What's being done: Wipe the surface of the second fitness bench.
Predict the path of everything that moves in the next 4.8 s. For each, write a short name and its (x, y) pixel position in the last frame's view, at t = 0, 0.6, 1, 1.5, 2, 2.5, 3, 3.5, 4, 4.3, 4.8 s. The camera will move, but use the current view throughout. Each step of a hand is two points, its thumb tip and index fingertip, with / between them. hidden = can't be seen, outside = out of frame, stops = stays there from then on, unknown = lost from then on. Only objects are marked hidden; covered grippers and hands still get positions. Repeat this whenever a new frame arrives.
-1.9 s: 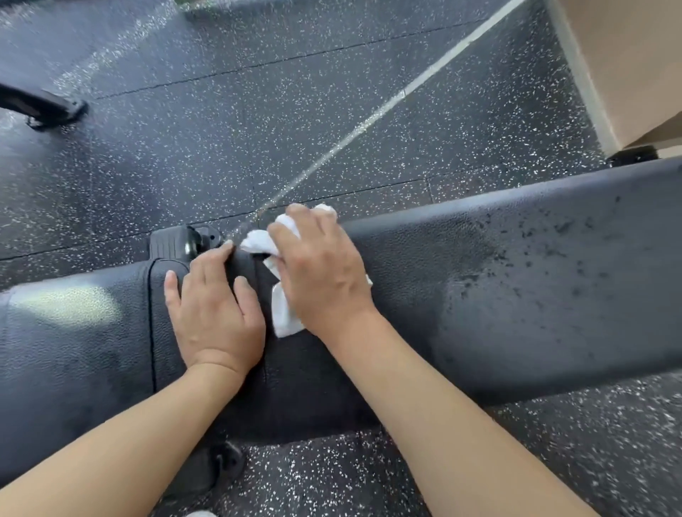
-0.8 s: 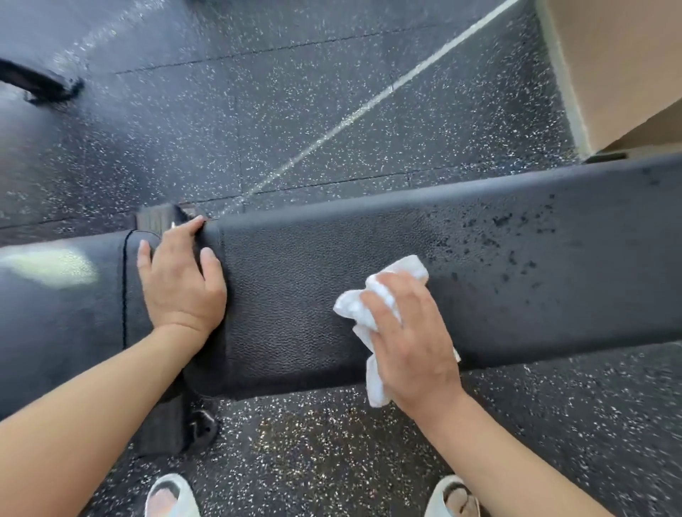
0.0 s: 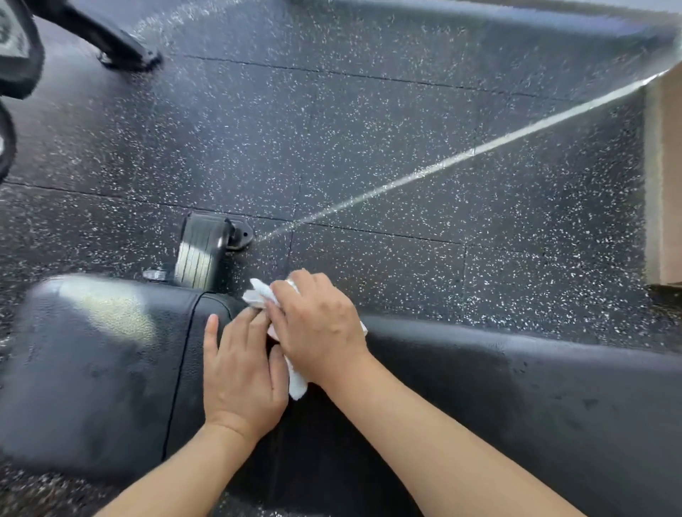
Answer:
white cleaning cloth: (283, 325) (355, 336) (494, 346) (304, 328) (328, 408) (403, 467) (406, 475) outside outside outside (379, 513)
left hand: (276, 347)/(271, 312) (274, 347)/(269, 308) (274, 349)/(269, 305) (275, 347)/(269, 307) (276, 350)/(274, 308) (329, 388)/(356, 353) (383, 406)/(394, 362) (380, 399)/(394, 359) (380, 398)/(390, 349) (381, 402)/(391, 354) (388, 423)/(393, 357)
right hand: (274, 291)/(288, 297) (344, 315)/(348, 308) (477, 315)/(463, 313) (305, 302)/(307, 302) (327, 409)/(330, 385) (396, 467)/(408, 446) (395, 480)/(403, 458) outside outside outside outside

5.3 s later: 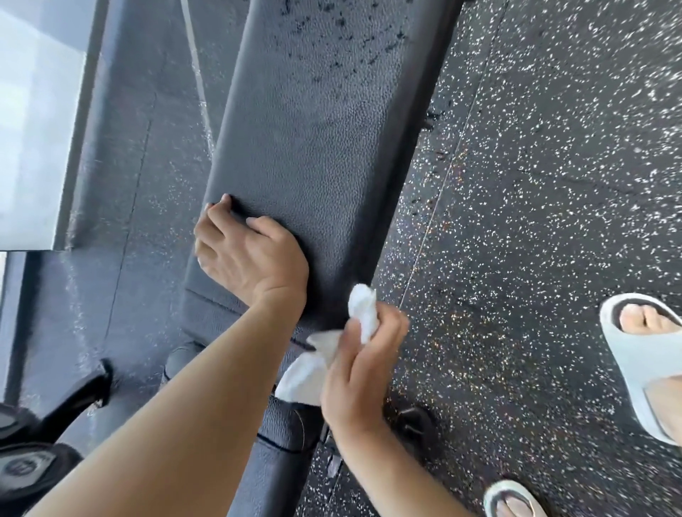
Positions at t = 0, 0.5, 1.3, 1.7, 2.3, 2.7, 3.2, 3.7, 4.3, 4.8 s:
white cleaning cloth: (332, 343) (369, 263) (312, 179) (232, 138) (276, 142) (224, 174) (333, 121) (318, 93) (323, 38) (364, 71)
left hand: (248, 226)/(226, 208) (251, 224)/(226, 205) (250, 224)/(227, 208) (252, 225)/(228, 206) (253, 225)/(225, 207) (255, 224)/(226, 206) (248, 214)/(228, 205) (266, 188)/(233, 200) (260, 179)/(232, 199) (264, 183)/(233, 197)
right hand: (357, 323)/(366, 302) (383, 243)/(388, 226) (312, 176)/(292, 160) (209, 116)/(209, 114) (263, 125)/(247, 123) (200, 164)/(195, 161) (326, 110)/(304, 110) (306, 77)/(281, 70) (310, 24)/(285, 19) (345, 68)/(322, 65)

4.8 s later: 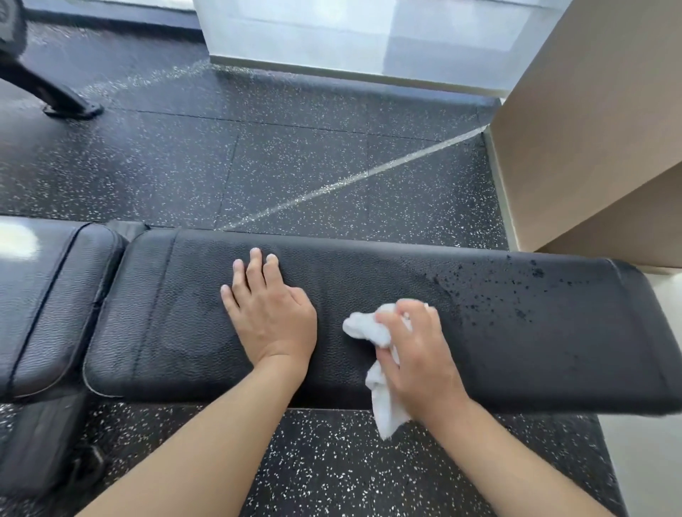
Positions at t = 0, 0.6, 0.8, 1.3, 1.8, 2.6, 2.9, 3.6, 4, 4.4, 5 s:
white cleaning cloth: (384, 354) (416, 357) (417, 285) (435, 293) (291, 248) (273, 243) (424, 256) (296, 252) (487, 257) (319, 253) (493, 340)
right hand: (383, 338)/(382, 318) (423, 346)/(412, 321) (427, 266)/(433, 253) (440, 279)/(439, 258) (295, 236)/(298, 230) (271, 220)/(283, 230) (421, 233)/(427, 241) (300, 224)/(308, 234) (491, 237)/(499, 250) (321, 226)/(330, 233) (497, 328)/(502, 317)

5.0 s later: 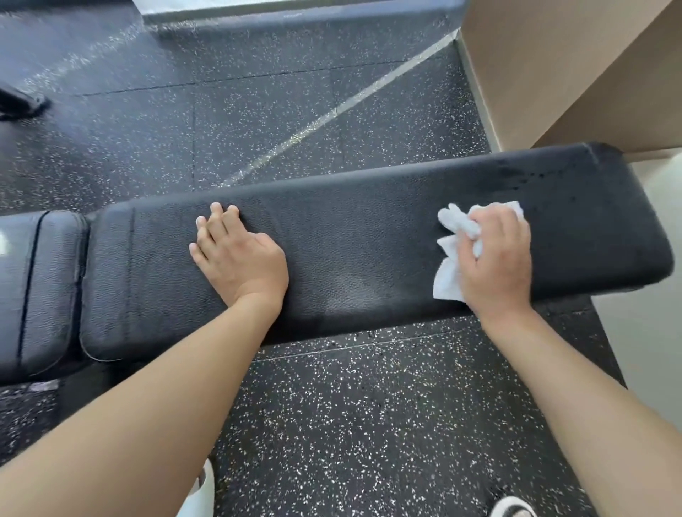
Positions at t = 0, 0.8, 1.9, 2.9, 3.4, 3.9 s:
white cleaning cloth: (464, 247) (461, 281) (480, 264) (574, 208) (488, 210) (486, 167)
left hand: (248, 237)/(229, 213) (221, 263)/(224, 227) (447, 241)/(456, 215) (439, 247)/(453, 217) stops
right hand: (465, 234)/(470, 223) (463, 272)/(463, 261) (470, 263)/(481, 239) (580, 200)/(577, 183) (482, 207)/(482, 190) (490, 160)/(496, 140)

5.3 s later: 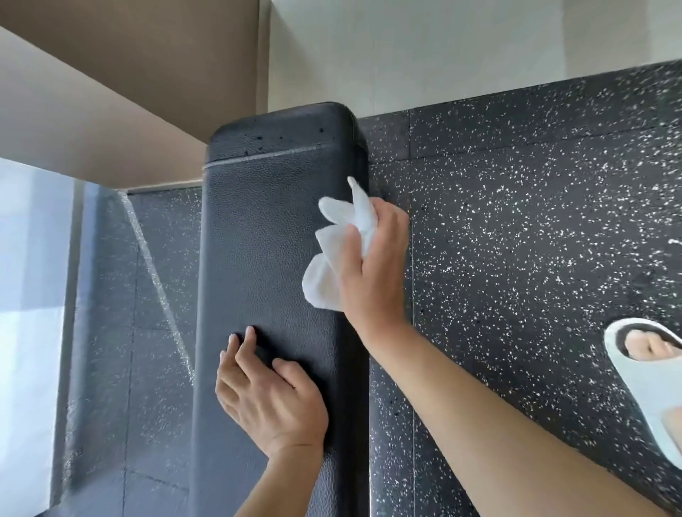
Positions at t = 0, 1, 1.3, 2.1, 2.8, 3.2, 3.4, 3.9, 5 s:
white cleaning cloth: (339, 243) (343, 239) (342, 388) (326, 296) (220, 245) (285, 291) (247, 279) (246, 264) (278, 150)
left hand: (276, 363)/(250, 335) (276, 363)/(248, 335) (279, 365)/(250, 334) (275, 365)/(249, 333) (276, 362)/(249, 336) (279, 359)/(250, 334) (282, 359)/(251, 333) (276, 356)/(253, 332) (250, 206)/(221, 199)
right hand: (346, 230)/(361, 206) (354, 229)/(369, 201) (354, 371)/(363, 335) (327, 272)/(336, 250) (202, 240)/(195, 230) (279, 290)/(268, 280) (231, 276)/(225, 267) (240, 261)/(226, 256) (270, 149)/(258, 142)

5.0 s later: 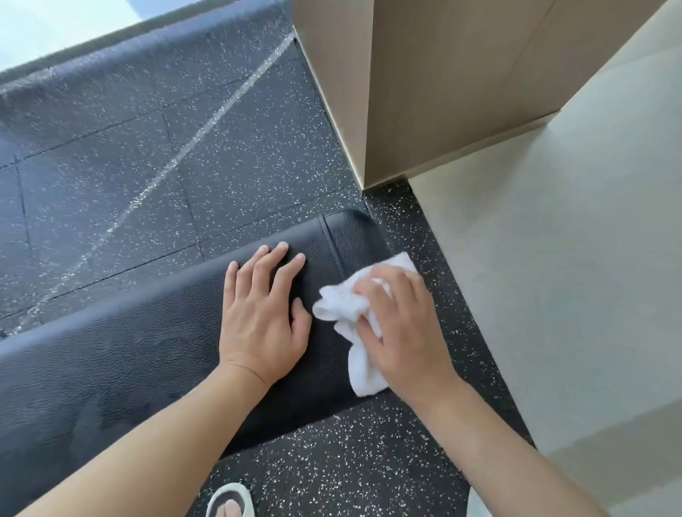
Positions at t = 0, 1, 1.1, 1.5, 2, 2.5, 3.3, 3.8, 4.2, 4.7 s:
white cleaning cloth: (357, 318) (369, 311) (356, 279) (337, 224) (395, 288) (399, 273) (277, 233) (371, 225) (415, 316) (378, 384)
right hand: (355, 309)/(360, 288) (379, 296)/(379, 272) (364, 260)/(362, 240) (338, 203)/(338, 193) (390, 270)/(390, 250) (399, 250)/(393, 241) (248, 234)/(261, 235) (361, 205)/(356, 200) (421, 299)/(421, 287) (382, 400)/(404, 392)

